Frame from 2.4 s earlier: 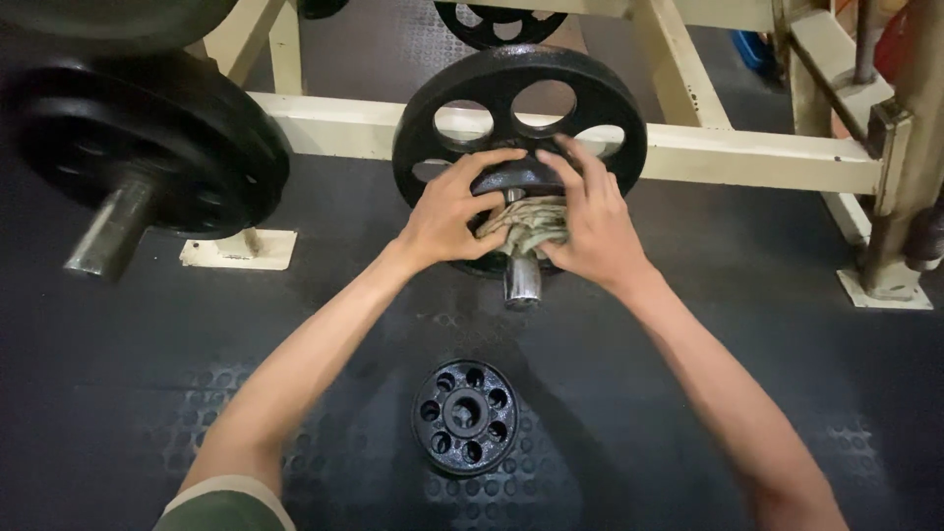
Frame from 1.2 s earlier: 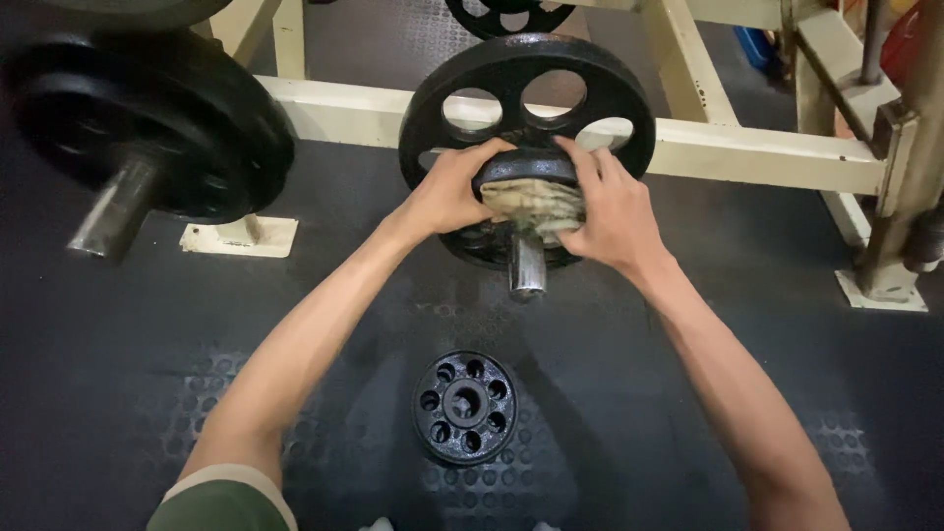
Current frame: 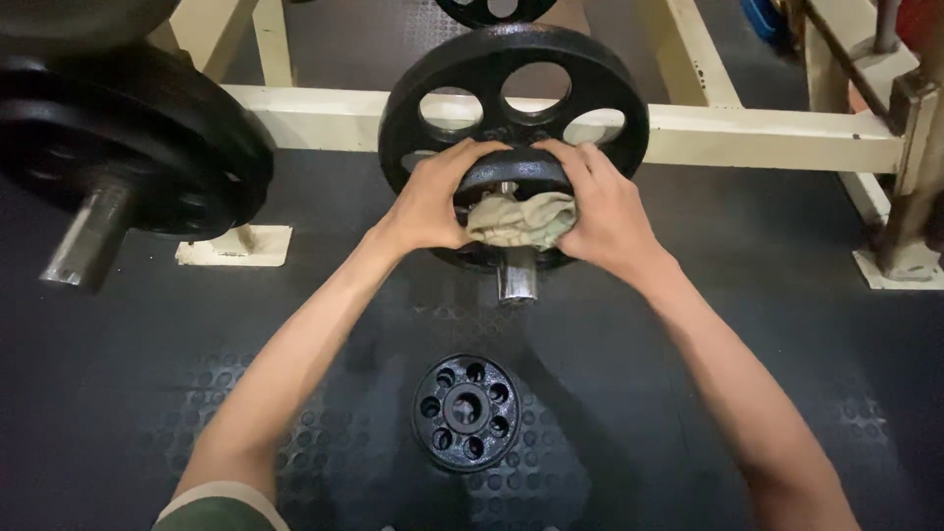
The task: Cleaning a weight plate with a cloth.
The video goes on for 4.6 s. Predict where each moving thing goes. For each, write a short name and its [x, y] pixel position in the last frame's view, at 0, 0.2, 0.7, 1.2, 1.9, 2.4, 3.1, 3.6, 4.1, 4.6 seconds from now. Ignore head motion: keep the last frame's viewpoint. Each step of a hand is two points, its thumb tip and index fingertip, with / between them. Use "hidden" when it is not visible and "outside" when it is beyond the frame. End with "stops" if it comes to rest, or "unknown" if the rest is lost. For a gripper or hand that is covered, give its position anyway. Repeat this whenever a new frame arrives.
beige cleaning cloth: [519, 220] [521, 209] [530, 215] [537, 211] [524, 209] [517, 227] [527, 224] [515, 213] [516, 207] [518, 205]
left hand: [494, 230]/[512, 148] [497, 223]/[512, 148] [501, 227]/[518, 144] [502, 202]/[514, 145] [498, 210]/[505, 155] [476, 216]/[453, 159] [489, 227]/[499, 161] [484, 222]/[473, 149] [474, 214]/[479, 151] [491, 200]/[479, 160]
right hand: [568, 228]/[536, 142] [557, 217]/[538, 144] [556, 225]/[541, 145] [559, 217]/[552, 149] [541, 196]/[535, 155] [537, 224]/[514, 210] [566, 225]/[551, 146] [564, 215]/[537, 135] [567, 212]/[546, 145] [540, 207]/[552, 153]

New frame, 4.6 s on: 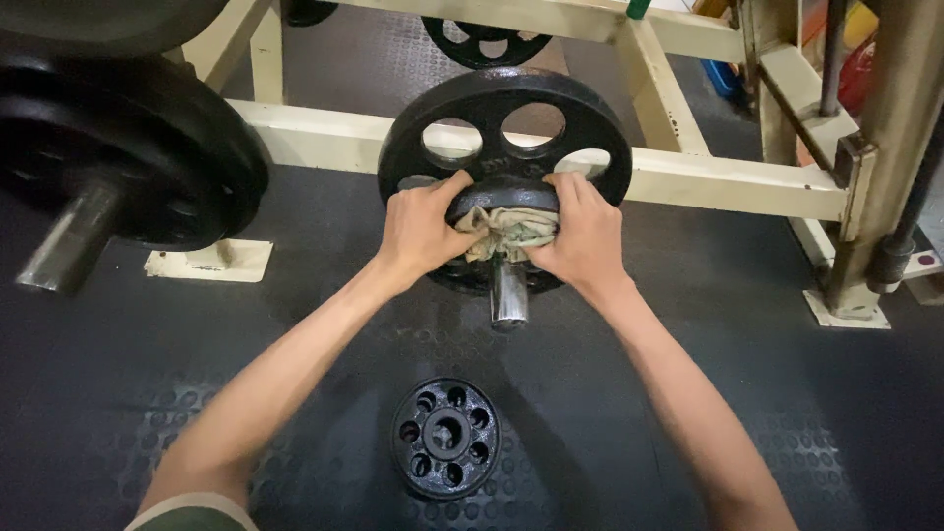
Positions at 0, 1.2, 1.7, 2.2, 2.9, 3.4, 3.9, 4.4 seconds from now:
beige cleaning cloth: [507, 232] [518, 231] [517, 231] [521, 231] [515, 235] [524, 229] [524, 227] [490, 242]
left hand: [482, 225]/[471, 187] [477, 220]/[466, 202] [475, 226]/[469, 200] [483, 220]/[474, 197] [479, 237]/[482, 187] [492, 232]/[480, 184] [482, 219]/[481, 171] [460, 231]/[446, 203]
right hand: [528, 234]/[541, 184] [539, 238]/[538, 180] [545, 229]/[537, 181] [543, 230]/[542, 179] [572, 245]/[531, 169] [554, 224]/[545, 181] [557, 215]/[531, 168] [516, 238]/[483, 225]

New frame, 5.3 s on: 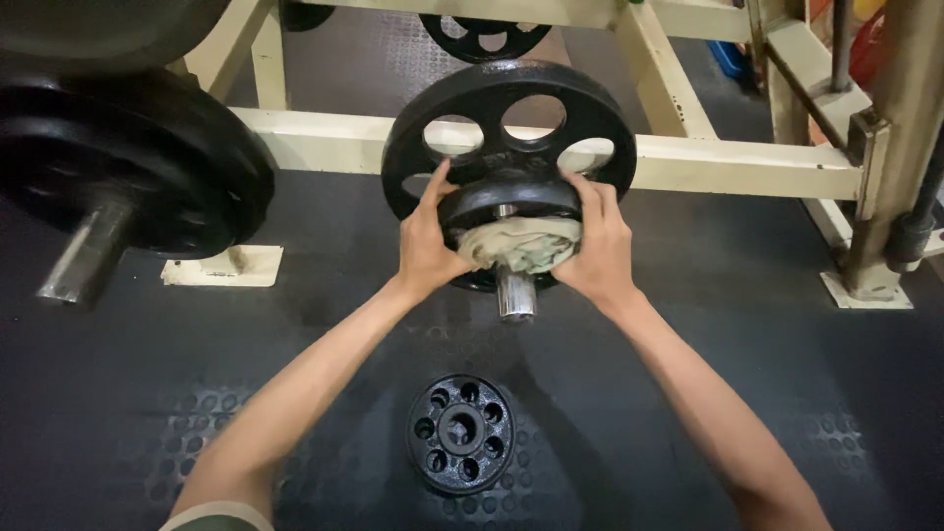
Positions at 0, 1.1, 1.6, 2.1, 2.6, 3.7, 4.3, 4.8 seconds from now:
left hand: [489, 240]/[457, 163] [486, 221]/[493, 178] [479, 223]/[488, 193] [476, 223]/[482, 202] [494, 241]/[487, 188] [489, 242]/[488, 194] [491, 234]/[486, 196] [486, 227]/[477, 201]
right hand: [559, 242]/[564, 168] [546, 219]/[560, 184] [537, 233]/[556, 188] [552, 241]/[556, 191] [551, 238]/[559, 196] [548, 241]/[549, 180] [554, 250]/[558, 176] [563, 244]/[547, 174]

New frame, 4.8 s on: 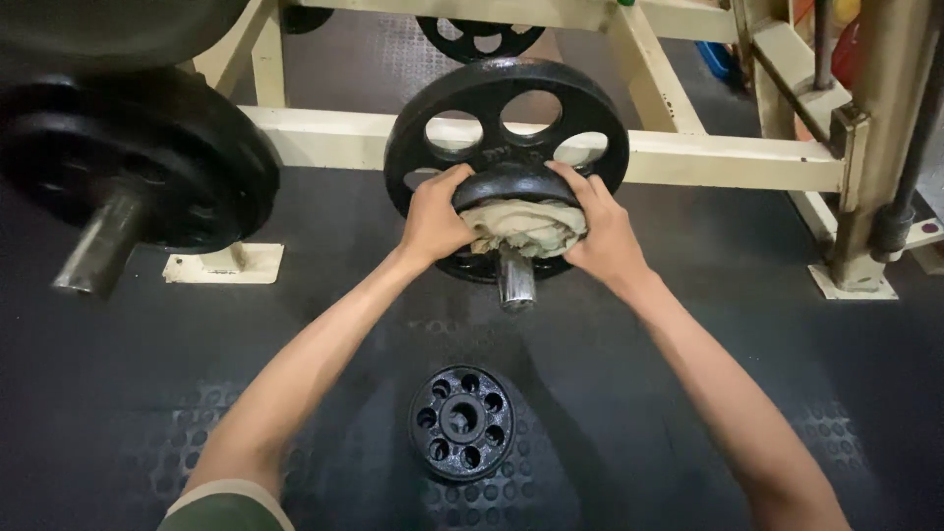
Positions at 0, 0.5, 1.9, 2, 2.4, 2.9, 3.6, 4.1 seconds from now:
beige cleaning cloth: [524, 227] [544, 235] [535, 225] [535, 222] [533, 227] [537, 226] [518, 216] [516, 223]
medium black weight plate: [516, 221] [536, 224] [533, 220] [532, 217] [530, 221] [535, 225] [518, 223] [517, 227]
left hand: [486, 216]/[477, 190] [508, 234]/[516, 165] [494, 222]/[483, 184] [494, 220]/[484, 182] [497, 221]/[484, 180] [492, 225]/[491, 173] [480, 234]/[470, 169] [482, 225]/[476, 181]
right hand: [562, 231]/[546, 161] [561, 239]/[564, 163] [552, 204]/[557, 157] [551, 204]/[555, 162] [548, 216]/[565, 168] [565, 211]/[569, 169] [542, 224]/[554, 172] [551, 231]/[554, 172]

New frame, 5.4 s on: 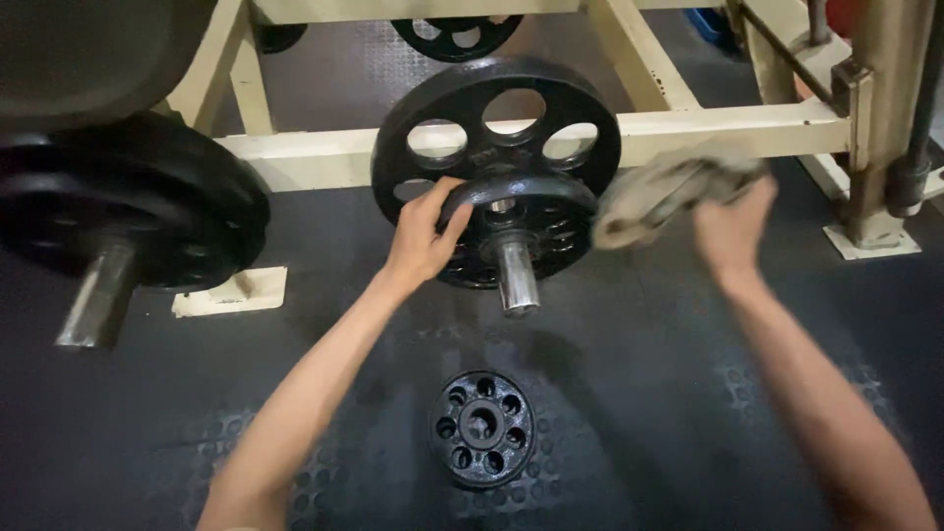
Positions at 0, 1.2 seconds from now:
beige cleaning cloth: [676, 195] [566, 223]
right hand: [699, 190]/[715, 162] [553, 225]/[555, 173]

